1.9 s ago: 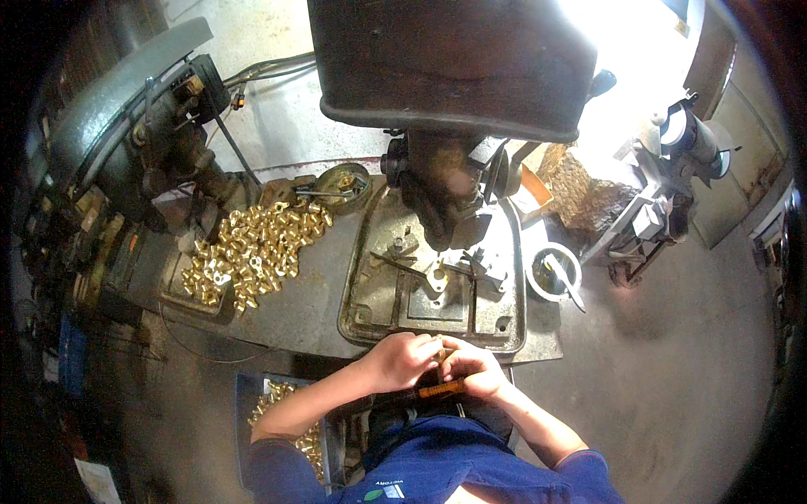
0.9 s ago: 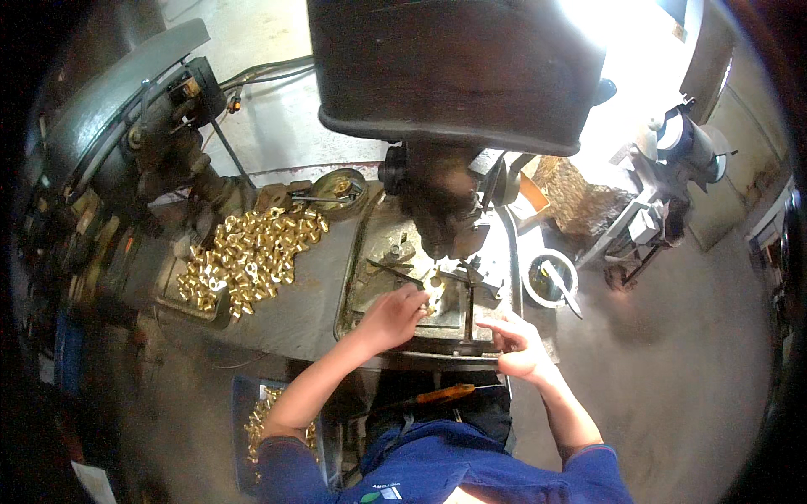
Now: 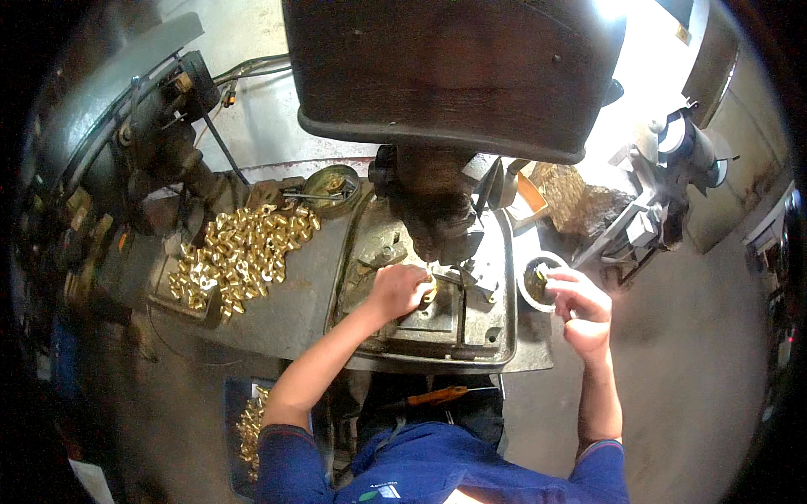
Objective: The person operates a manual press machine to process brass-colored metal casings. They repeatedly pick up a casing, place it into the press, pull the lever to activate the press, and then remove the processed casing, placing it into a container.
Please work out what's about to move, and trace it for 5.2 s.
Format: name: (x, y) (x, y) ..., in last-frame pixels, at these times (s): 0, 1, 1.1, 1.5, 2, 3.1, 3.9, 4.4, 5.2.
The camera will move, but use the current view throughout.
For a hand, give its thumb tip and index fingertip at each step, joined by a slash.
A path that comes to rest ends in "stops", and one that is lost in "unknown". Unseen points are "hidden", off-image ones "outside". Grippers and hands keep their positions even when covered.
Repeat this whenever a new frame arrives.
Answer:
press lever with black knob: (603, 103) (553, 218) (547, 235) (540, 239) (532, 252) (518, 253) (526, 260) (540, 259) (560, 225)
left hand: (432, 287)/(424, 283) (434, 304)/(428, 289) (434, 304)/(429, 288) (430, 303)/(428, 286) (431, 302)/(428, 286) (432, 303)/(429, 285) (423, 305)/(420, 302) (433, 304)/(423, 301) (432, 297)/(426, 289)
right hand: (571, 319)/(553, 285) (626, 290)/(621, 255) (618, 310)/(608, 288) (607, 328)/(594, 309) (566, 319)/(566, 331) (526, 334)/(530, 329) (547, 347)/(545, 335) (550, 358)/(559, 321) (567, 284)/(602, 267)

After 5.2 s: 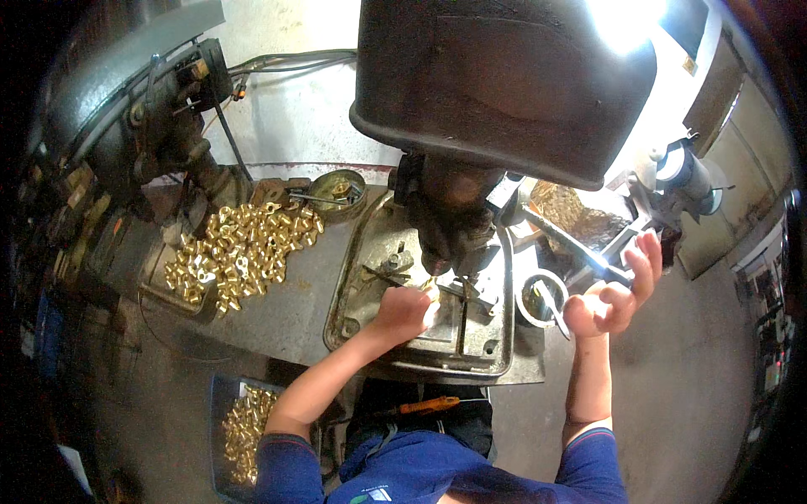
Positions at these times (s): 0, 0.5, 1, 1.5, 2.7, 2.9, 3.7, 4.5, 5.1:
brass casing: hidden hidden hidden hidden (397, 354) (409, 352) (427, 305) (434, 302) (432, 294)
press lever with black knob: (575, 246) (584, 175) (589, 168) (583, 175) (591, 164) (591, 164) (591, 164) (591, 164) (564, 179)
left hand: (435, 309)/(429, 300) (438, 308)/(435, 301) (273, 399)/(271, 399) (272, 333)/(272, 330) (379, 339)/(401, 341) (389, 339)/(415, 346) (429, 311)/(422, 302) (440, 298)/(430, 292) (440, 316)/(429, 310)
right hand: (576, 300)/(606, 286) (634, 162)/(645, 143) (637, 159)/(647, 140) (626, 165)/(634, 143) (435, 395)/(422, 339) (436, 393)/(427, 338) (480, 406)/(474, 374) (573, 308)/(557, 278) (639, 170)/(627, 120)

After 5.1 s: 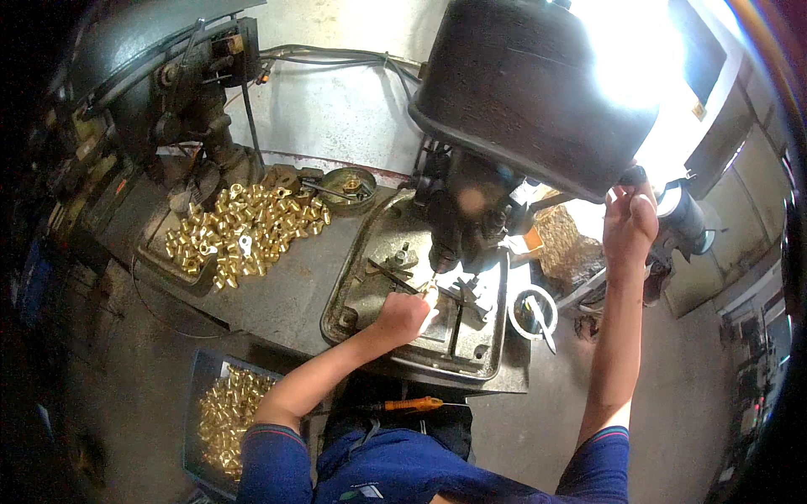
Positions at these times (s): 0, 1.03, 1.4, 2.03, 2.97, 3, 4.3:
press lever with black knob: (567, 197) (553, 274) (542, 281) (529, 287) (529, 286) (529, 286) (566, 264)
right hand: (635, 194)/(629, 151) (575, 330)/(574, 339) (560, 345)/(551, 354) (528, 344)/(526, 354) (530, 363)/(525, 345) (530, 364)/(526, 346) (557, 316)/(592, 306)

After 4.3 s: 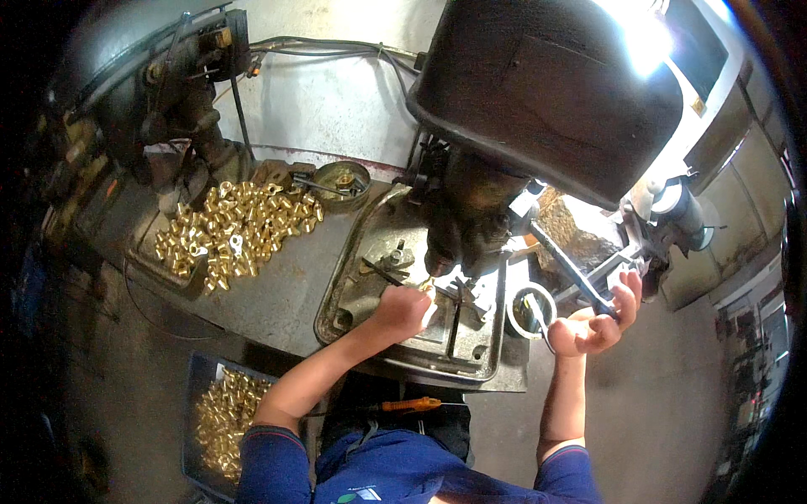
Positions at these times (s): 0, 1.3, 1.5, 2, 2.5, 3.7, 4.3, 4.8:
brass casing: hidden hidden hidden hidden hidden (420, 350) (410, 352) (414, 307)
press lever with black knob: (570, 268) (558, 187) (558, 187) (557, 189) (549, 193) stops
left hand: (426, 312)/(421, 307) (227, 416)/(222, 416) (228, 390)/(223, 390) (253, 260)/(250, 260) (253, 263)/(253, 265) (407, 350)/(420, 352) (415, 356)/(414, 343) (415, 312)/(409, 303)
right hand: (560, 322)/(596, 312) (612, 143)/(607, 139) (613, 146)/(610, 141) (612, 151)/(612, 141) (623, 210)/(633, 188) (424, 384)/(412, 353) (438, 391)/(413, 355) (501, 383)/(494, 356)

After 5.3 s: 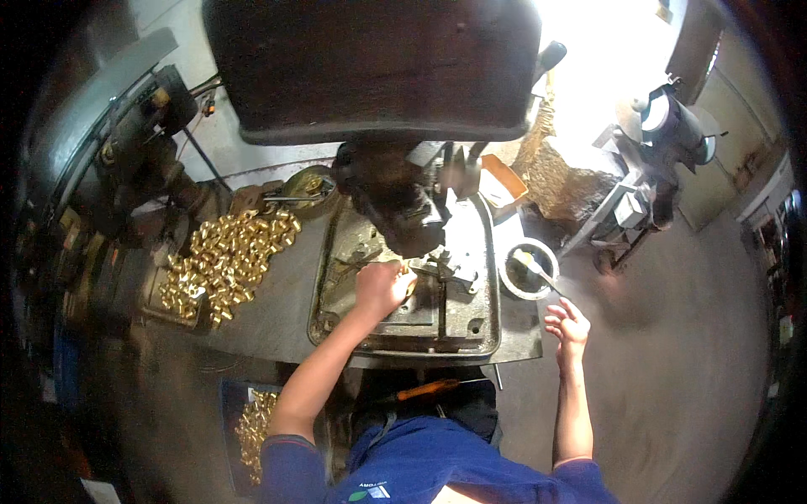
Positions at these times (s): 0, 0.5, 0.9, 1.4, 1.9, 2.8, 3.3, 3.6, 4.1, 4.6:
small oil brush: (546, 278) (541, 276) (537, 265) (547, 266) (545, 268) (574, 281) (551, 292) (422, 291) (437, 276) (521, 275)
left hand: (416, 277)/(404, 276) (412, 278)/(401, 275) (410, 278)/(399, 278) (363, 302)/(365, 299) (360, 329)/(364, 323) (362, 336)/(362, 331) (346, 328)/(350, 325) (362, 336)/(365, 329) stops
right hand: (561, 321)/(558, 303) (569, 297)/(562, 273) (553, 276)/(551, 263) (564, 274)/(559, 271) (555, 284)/(552, 279) (580, 300)/(583, 295) (560, 319)/(556, 313) (450, 320)/(443, 316) (452, 302)/(445, 295) (527, 307)/(522, 295)

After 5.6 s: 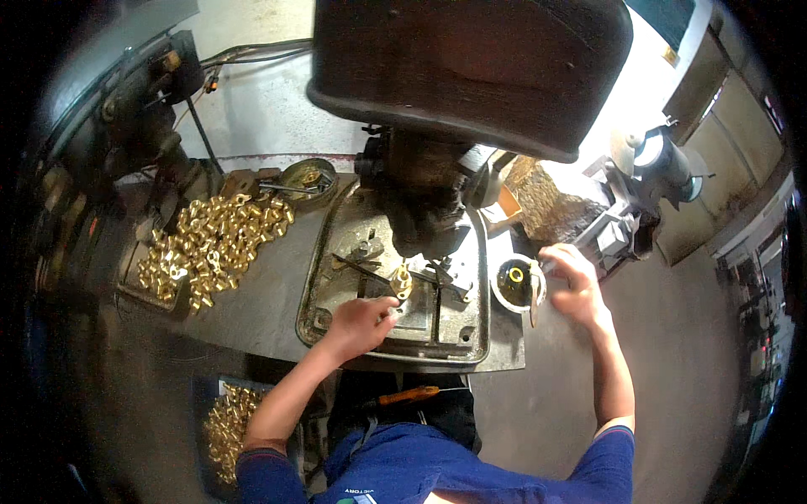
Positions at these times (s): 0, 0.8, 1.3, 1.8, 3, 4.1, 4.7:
press lever with black knob: (504, 160) (535, 175) (522, 231) (520, 250) (500, 251) (499, 260) (543, 252)
left hand: (393, 317)/(393, 303) (408, 302)/(403, 281) (408, 300)/(405, 276) (408, 299)/(404, 278) (373, 311)/(378, 300) (394, 298)/(390, 283) (402, 293)/(395, 284)
right hand: (559, 288)/(547, 252) (639, 233)/(630, 173) (592, 365)/(589, 307) (562, 323)/(550, 329) (504, 323)/(503, 327) (513, 352)/(519, 321) (527, 329)/(557, 302)

